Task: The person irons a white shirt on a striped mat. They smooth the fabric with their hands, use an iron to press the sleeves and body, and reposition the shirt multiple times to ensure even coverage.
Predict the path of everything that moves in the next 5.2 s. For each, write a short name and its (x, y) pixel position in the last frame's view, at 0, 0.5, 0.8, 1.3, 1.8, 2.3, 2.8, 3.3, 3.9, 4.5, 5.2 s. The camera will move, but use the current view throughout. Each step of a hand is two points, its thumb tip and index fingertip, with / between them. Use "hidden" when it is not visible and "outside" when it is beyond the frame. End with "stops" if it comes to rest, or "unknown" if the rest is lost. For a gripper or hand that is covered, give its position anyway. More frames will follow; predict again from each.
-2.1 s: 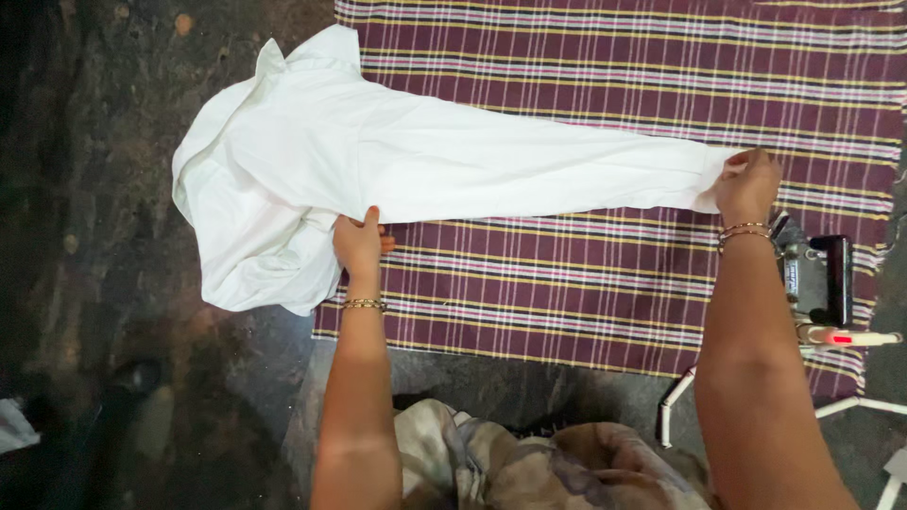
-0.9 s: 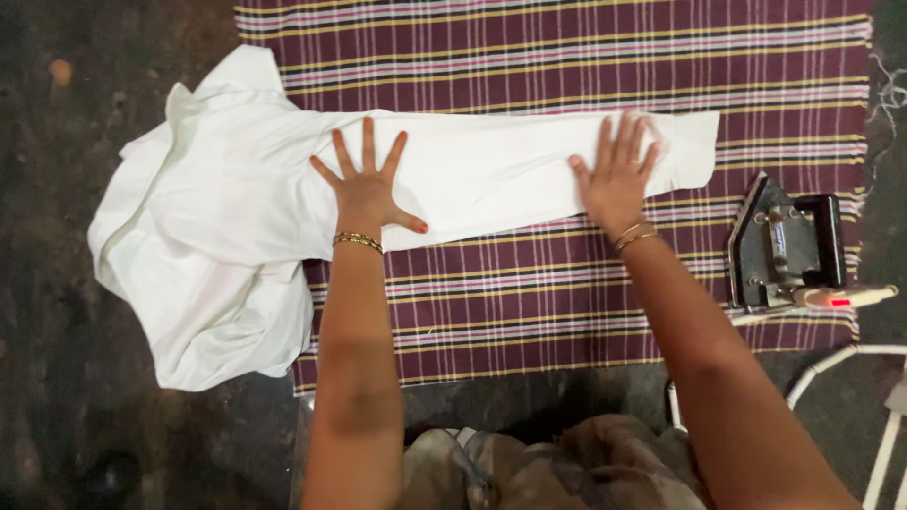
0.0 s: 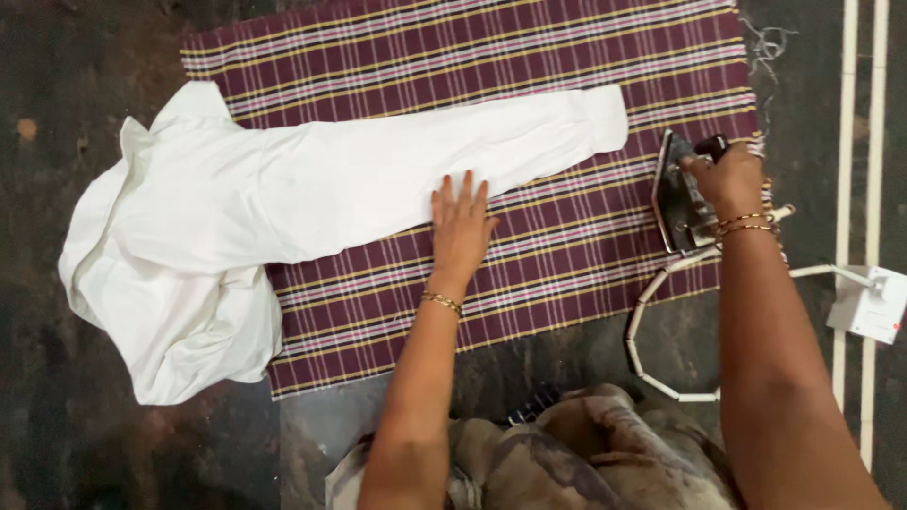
metal electric iron with black handle: (689, 191) (668, 181) (649, 151) (625, 91) (627, 126) (573, 117) (528, 91) (529, 95) (402, 137) (464, 106) (353, 151)
left hand: (494, 220)/(483, 183) (519, 235)/(504, 199) (523, 237)/(506, 203) (520, 237)/(501, 201) (513, 231)/(489, 199) (408, 205)/(367, 131) (387, 196)/(338, 115) (383, 201)/(345, 172) (366, 207)/(322, 186) (372, 229)/(353, 212) (419, 250)/(401, 219)
right hand: (691, 166)/(726, 162) (671, 164)/(691, 158) (649, 124)/(664, 117) (626, 59)/(645, 55) (616, 123)/(620, 105) (586, 126)/(555, 126) (560, 102)/(533, 95) (563, 104)/(543, 93) (432, 133)/(421, 126) (499, 85)/(492, 76) (380, 156)/(370, 131)

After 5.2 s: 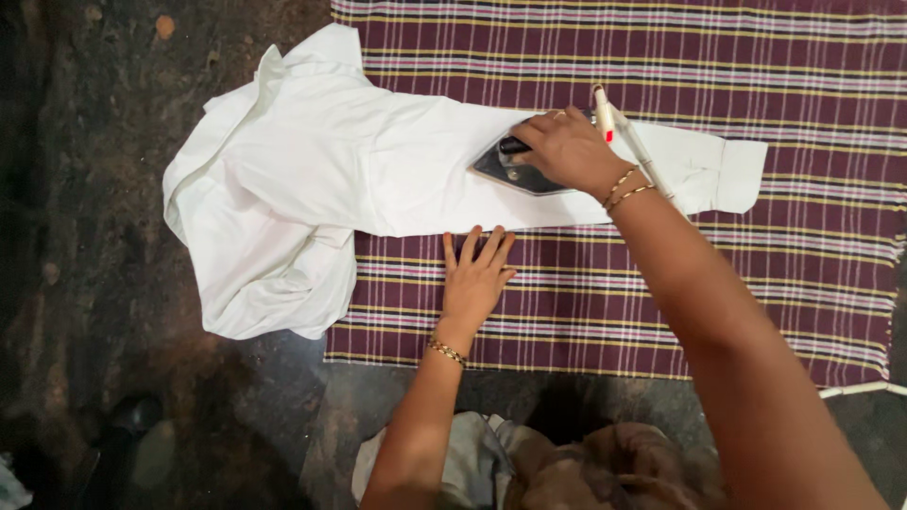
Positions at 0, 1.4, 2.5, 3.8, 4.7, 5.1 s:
metal electric iron with black handle: (527, 159) (450, 91) (468, 173) (417, 144) (406, 141) (411, 139)
left hand: (517, 270)/(512, 232) (411, 218)/(373, 192) (386, 219)/(368, 199) (368, 215)/(365, 190) stops
right hand: (518, 162)/(519, 133) (437, 55)/(454, 38) (454, 134)/(481, 132) (406, 96)/(425, 107) (390, 105)/(412, 112) (395, 96)/(419, 98)

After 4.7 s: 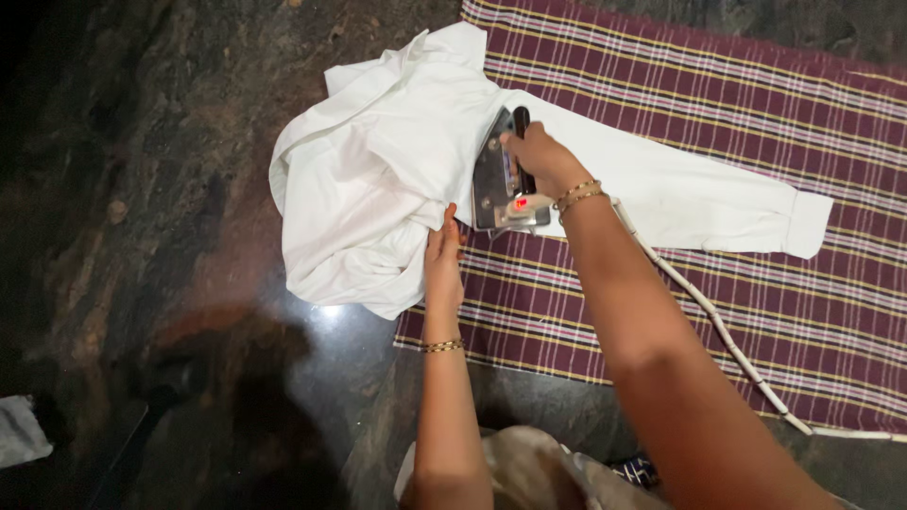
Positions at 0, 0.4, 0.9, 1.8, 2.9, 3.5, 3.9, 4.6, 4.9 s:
metal electric iron with black handle: (505, 170) (504, 169) (527, 117) (507, 210) (565, 206) (537, 211) (576, 157) (612, 249) (601, 246)
left hand: (451, 222)/(455, 206) (456, 224)/(452, 208) (457, 224)/(448, 205) (458, 230)/(461, 227) (472, 247)/(472, 212) (485, 250)/(481, 220) (495, 248)/(493, 225) (531, 273)/(531, 248) (528, 269)/(528, 251)
right hand: (502, 135)/(515, 145) (504, 128)/(521, 135) (532, 66)/(546, 71) (506, 182)/(536, 179) (570, 172)/(591, 174) (543, 178)/(573, 171) (593, 122)/(615, 105) (630, 225)/(653, 221) (606, 223)/(626, 214)

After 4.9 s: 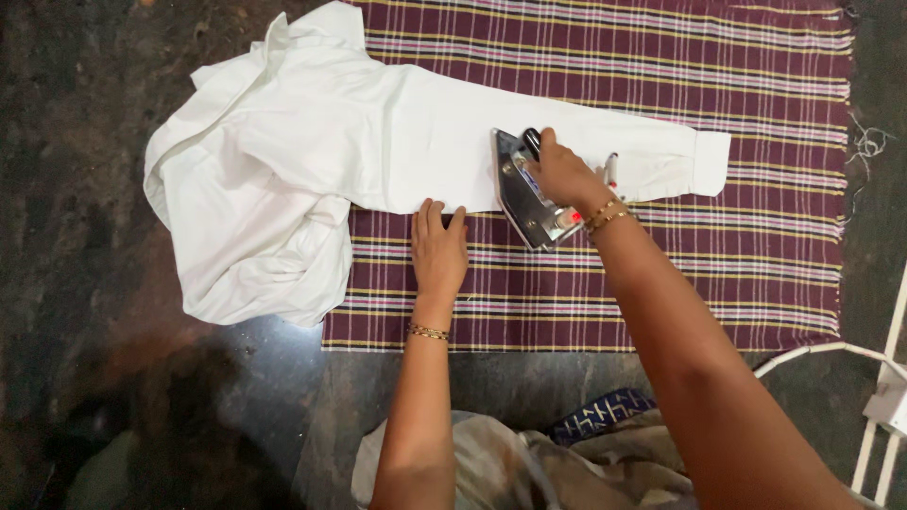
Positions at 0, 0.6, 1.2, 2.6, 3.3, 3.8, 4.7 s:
metal electric iron with black handle: (530, 187) (534, 114) (650, 123) (602, 176) (659, 164) (628, 158) (633, 155)
left hand: (463, 226)/(459, 208) (458, 227)/(460, 205) (463, 227)/(460, 209) (470, 229)/(465, 213) (491, 246)/(482, 218) (582, 251)/(567, 221) (580, 248)/(571, 225)
right hand: (528, 163)/(545, 150) (548, 78)/(545, 63) (684, 100)/(675, 89) (618, 171)/(607, 164) (678, 147)/(670, 135) (644, 141)/(641, 126) (630, 144)/(640, 126)

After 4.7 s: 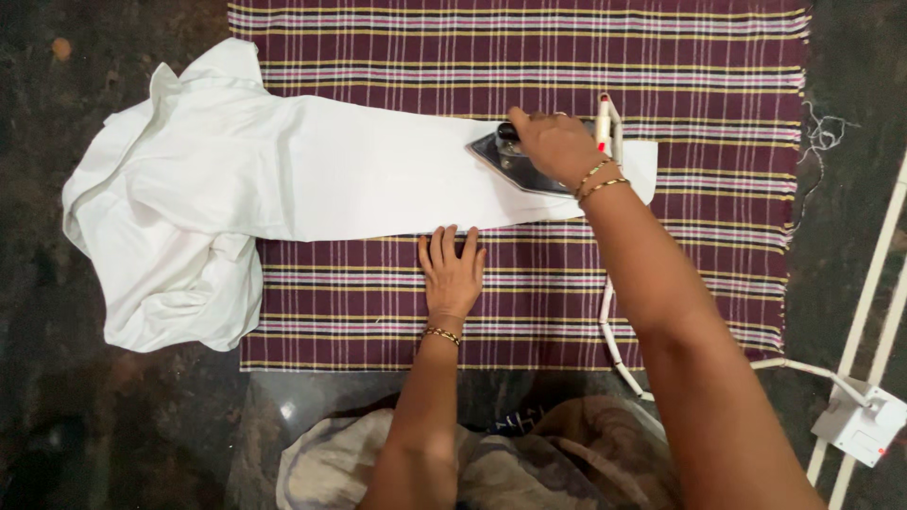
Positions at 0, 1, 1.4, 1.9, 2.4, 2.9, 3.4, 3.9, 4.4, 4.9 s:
metal electric iron with black handle: (522, 156) (554, 187) (561, 202) (568, 234) (634, 211) (680, 156) (680, 195) (670, 238) (649, 261) (649, 261)
left hand: (482, 252)/(473, 229) (480, 247)/(476, 228) (483, 247)/(477, 224) (477, 246)/(472, 227) (486, 246)/(482, 226) (487, 245)/(483, 225) (483, 245)/(479, 227) (468, 255)/(466, 224) (334, 272)/(318, 255) (108, 202)/(74, 172)
right hand: (516, 145)/(524, 125) (562, 157)/(562, 148) (564, 175)/(564, 168) (566, 209)/(569, 201) (646, 183)/(669, 177) (695, 118)/(717, 104) (694, 162)/(714, 153) (685, 203)/(709, 191) (522, 205)/(530, 193) (335, 259)/(324, 227)

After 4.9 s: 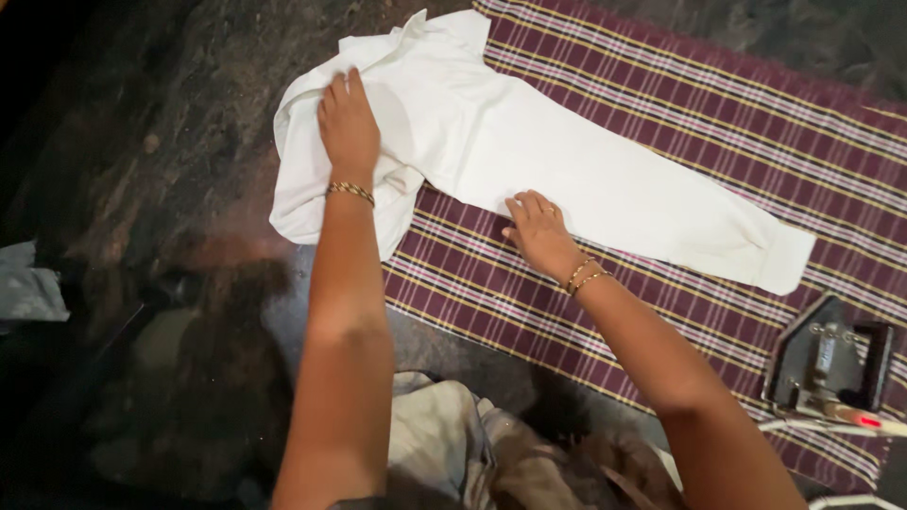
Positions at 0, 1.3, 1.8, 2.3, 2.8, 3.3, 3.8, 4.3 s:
white long-sleeved shirt: (446, 135) (532, 150) (579, 101) (627, 50) (408, 116) (465, 165) (412, 131) (459, 161)
left hand: (356, 102)/(350, 68) (624, 94)/(633, 44) unknown
right hand: (505, 233)/(509, 202) (530, 271)/(551, 227) (632, 230)/(695, 190) (853, 94)/(906, 59) (642, 152)/(642, 148) (547, 208)/(557, 137) (688, 157)/(692, 152) (714, 251)/(787, 214)

